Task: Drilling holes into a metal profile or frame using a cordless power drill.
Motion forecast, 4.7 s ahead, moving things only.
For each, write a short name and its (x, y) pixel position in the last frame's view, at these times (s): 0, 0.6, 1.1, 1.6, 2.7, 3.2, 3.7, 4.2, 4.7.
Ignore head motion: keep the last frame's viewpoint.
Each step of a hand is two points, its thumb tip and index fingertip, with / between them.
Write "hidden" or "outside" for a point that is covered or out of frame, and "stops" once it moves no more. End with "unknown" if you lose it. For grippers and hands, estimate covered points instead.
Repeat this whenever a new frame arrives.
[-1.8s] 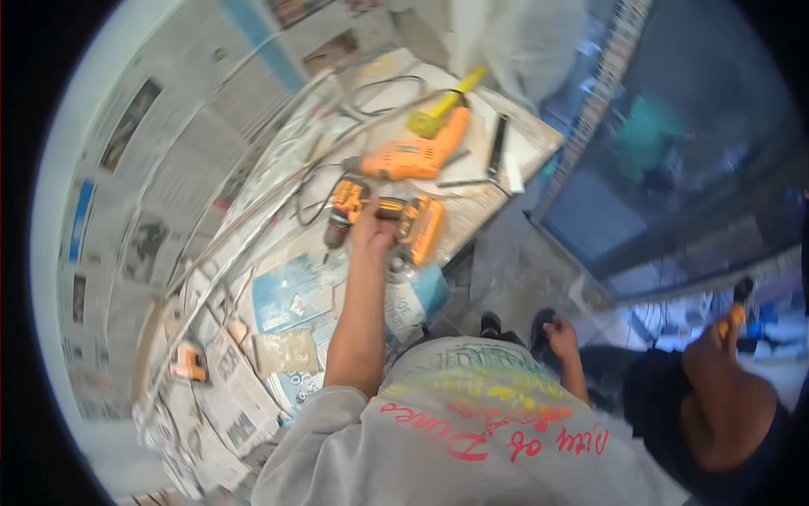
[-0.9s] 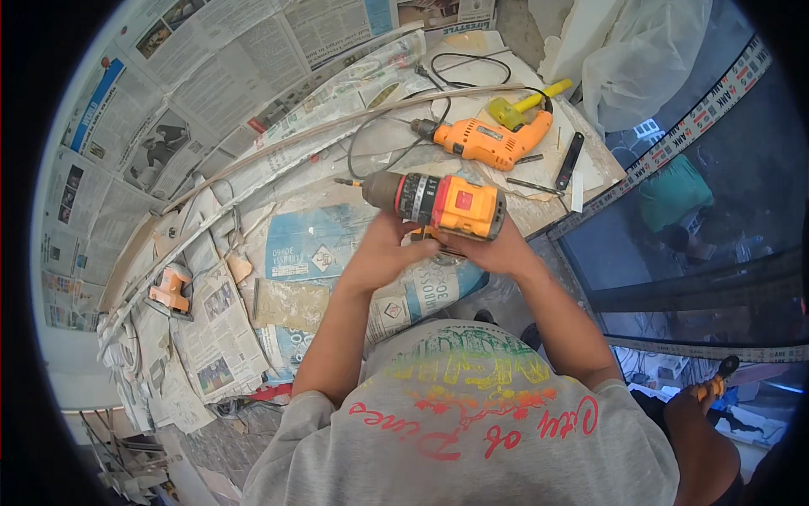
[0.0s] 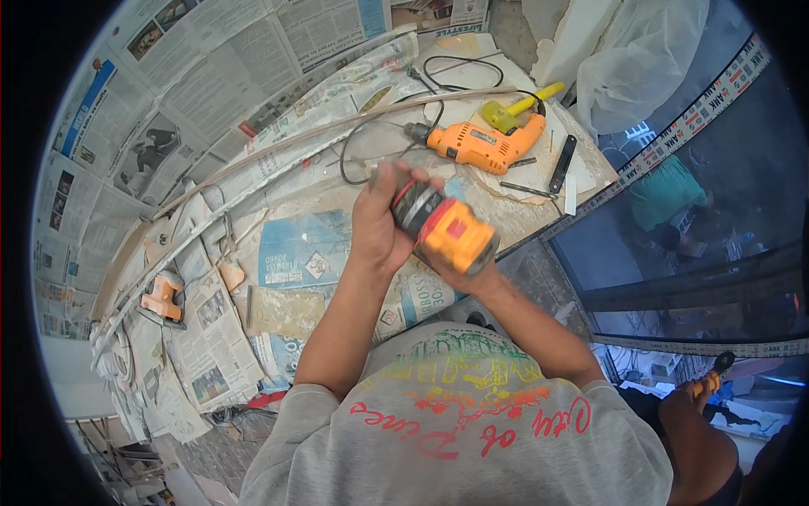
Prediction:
orange and black cordless drill: (442, 228) (423, 293) (394, 239) (378, 284) (454, 254) (448, 247) (445, 246) (458, 247) (412, 248)
short screwdriver bit with orange band: (350, 197) (358, 204) (327, 180) hidden (406, 157) (402, 158) (399, 160) hidden hidden
left hand: (379, 170)/(406, 169) (388, 229)/(401, 230) (344, 189)/(354, 178) (343, 203)/(356, 212) (415, 196)/(440, 173) (402, 171)/(432, 171) (417, 162)/(434, 168) (420, 190)/(438, 176) (387, 171)/(402, 181)
right hand: (422, 251)/(428, 220) (416, 302)/(414, 257) (396, 285)/(388, 247) (403, 278)/(401, 250) (438, 296)/(431, 261) (430, 281)/(431, 257) (429, 287)/(429, 258) (426, 274)/(437, 243) (403, 286)/(427, 235)

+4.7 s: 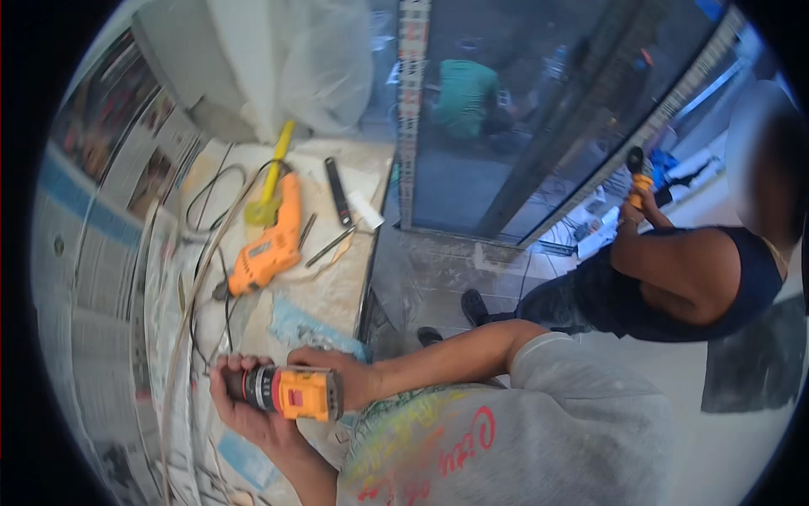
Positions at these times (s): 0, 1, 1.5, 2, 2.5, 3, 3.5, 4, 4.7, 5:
orange and black cordless drill: (288, 391) (306, 383) (308, 380) (301, 383) (314, 373) (313, 375) (313, 380) (299, 378) (314, 373) (316, 371)
short screwdriver bit with orange band: hidden (249, 334) (249, 327) (250, 327) (253, 316) (253, 314) (264, 311) (254, 325) (258, 315) (262, 316)
left hand: (216, 367)/(230, 363) (250, 347)/(253, 345) (249, 340)/(252, 336) (247, 340)/(250, 334) (258, 338)/(256, 326) (256, 339)/(254, 327) (267, 337)/(262, 329) (258, 337)/(254, 331) (263, 339)/(259, 328) (262, 339)/(260, 321)
right hand: (318, 412)/(292, 367) (346, 392)/(329, 374) (338, 389)/(322, 356) (336, 382)/(322, 361) (357, 377)/(342, 370) (351, 377)/(341, 371) (347, 378)/(336, 368) (328, 383)/(324, 342) (359, 371)/(337, 361) (351, 368)/(333, 358)

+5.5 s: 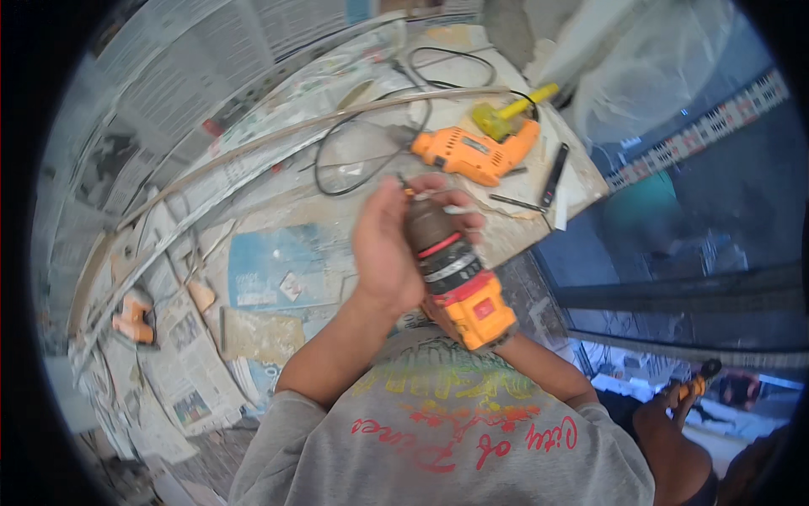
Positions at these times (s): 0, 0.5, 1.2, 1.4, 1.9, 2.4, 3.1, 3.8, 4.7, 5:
orange and black cordless drill: (461, 281) (448, 283) (447, 285) (447, 285) (447, 285) (447, 285) (447, 285) (456, 279) (455, 279) (408, 277)
short screwdriver bit with orange band: (406, 187) (399, 197) (393, 204) stops
steel twist drill bit: (514, 172) (514, 172) (514, 172) (514, 172) (514, 172) (527, 172) (469, 162) (386, 183) (417, 177) (413, 180)
left hand: (417, 187)/(440, 189) (391, 212)/(385, 206) (366, 234)/(362, 221) (370, 235)/(368, 227) (395, 235)/(395, 224) (378, 223)/(379, 211) (435, 146)/(437, 117) (356, 147)/(364, 147) (373, 160)/(394, 167) (338, 160)/(355, 171)
right hand: (426, 301)/(425, 280) (437, 325)/(443, 273) (516, 173)/(513, 173) (514, 175)/(511, 171) (518, 178)/(512, 174) (532, 182)/(526, 175) (473, 186)/(461, 174) (441, 336)/(437, 298) (411, 323)/(418, 275) (387, 319)/(411, 257)

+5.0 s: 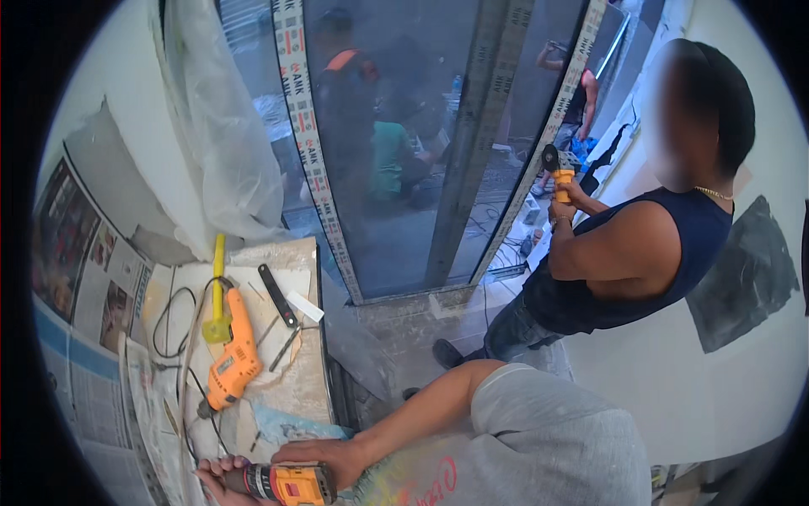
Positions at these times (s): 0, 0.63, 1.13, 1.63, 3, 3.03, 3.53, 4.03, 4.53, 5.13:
left hand: (198, 470)/(208, 467) (196, 459)/(204, 446) (198, 461)/(210, 441) (197, 457)/(209, 438) (203, 456)/(219, 446) (203, 455)/(219, 446) (206, 456)/(221, 444) (211, 456)/(224, 443) (209, 457)/(222, 447) (243, 445)/(229, 432)
right hand: (320, 504)/(277, 470) (323, 489)/(293, 469) (331, 474)/(309, 458) (339, 466)/(305, 439) (332, 457)/(321, 453) (333, 458)/(320, 454) (337, 458)/(328, 454) (352, 449)/(345, 450) (350, 452)/(343, 449) (336, 468)/(318, 452)

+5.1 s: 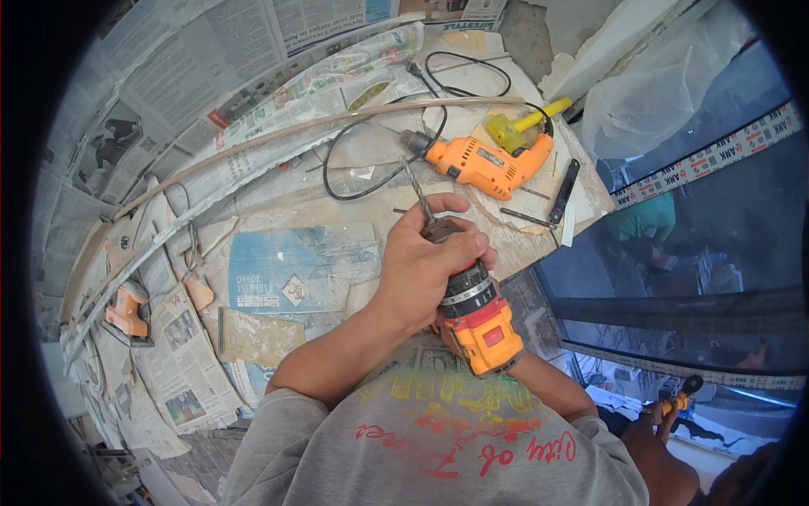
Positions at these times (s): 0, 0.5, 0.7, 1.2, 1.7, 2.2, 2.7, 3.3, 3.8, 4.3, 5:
orange and black cordless drill: (477, 314) (464, 306) (461, 311) (454, 302) (450, 283) (524, 414) (495, 421) (529, 416) (509, 413) (500, 416) (496, 413)
steel twist drill bit: (417, 188) (407, 183) (408, 190) (419, 178) (449, 177) hidden hidden (576, 355) (560, 356) (556, 366) (554, 365)
left hand: (483, 241)/(468, 208) (471, 233)/(464, 222) (474, 242)/(465, 232) (451, 239)/(458, 222) (367, 242)/(390, 231) (474, 352)/(485, 340) (483, 319)/(491, 302) (537, 386)/(543, 402) (518, 413)/(532, 421) (513, 416)/(519, 429) (503, 416)/(516, 425)
right hand: (431, 322)/(443, 298) (429, 325)/(436, 279) (428, 336)/(433, 296) (420, 340)/(436, 284) (424, 327)/(462, 266) (490, 433)/(550, 397) (483, 426)/(498, 419) (495, 418)/(538, 411) (479, 407)/(510, 402) (469, 412)/(498, 404) (468, 408)/(504, 400)

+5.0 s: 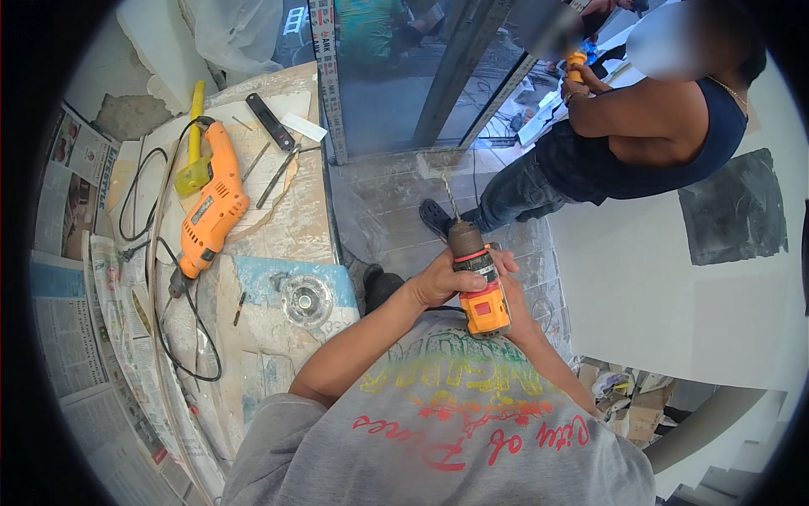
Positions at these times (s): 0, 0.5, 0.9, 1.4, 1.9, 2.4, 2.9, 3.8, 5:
orange and black cordless drill: (479, 285) (468, 276) (461, 278) (473, 307) (502, 289) (490, 289) (491, 288) (499, 292) (507, 268)
steel twist drill bit: (451, 200) (443, 199) (454, 208) (466, 217) (476, 225) (452, 208) (452, 207) (427, 215) (445, 209)
left hand: (481, 287)/(502, 268) (473, 253)/(491, 257) (452, 236)/(460, 250) (467, 257)/(469, 252) (484, 263)/(478, 261) (480, 271)/(485, 247) (480, 275)/(485, 247) (447, 286)/(460, 260) (483, 256)/(496, 245)
right hand: (465, 307)/(470, 267) (456, 303)/(460, 264) (462, 299)/(465, 262) (467, 318)/(469, 300) (486, 310)/(496, 281) (493, 288)/(496, 260) (495, 287)/(497, 264) (504, 292)/(502, 265) (488, 298)/(487, 277)

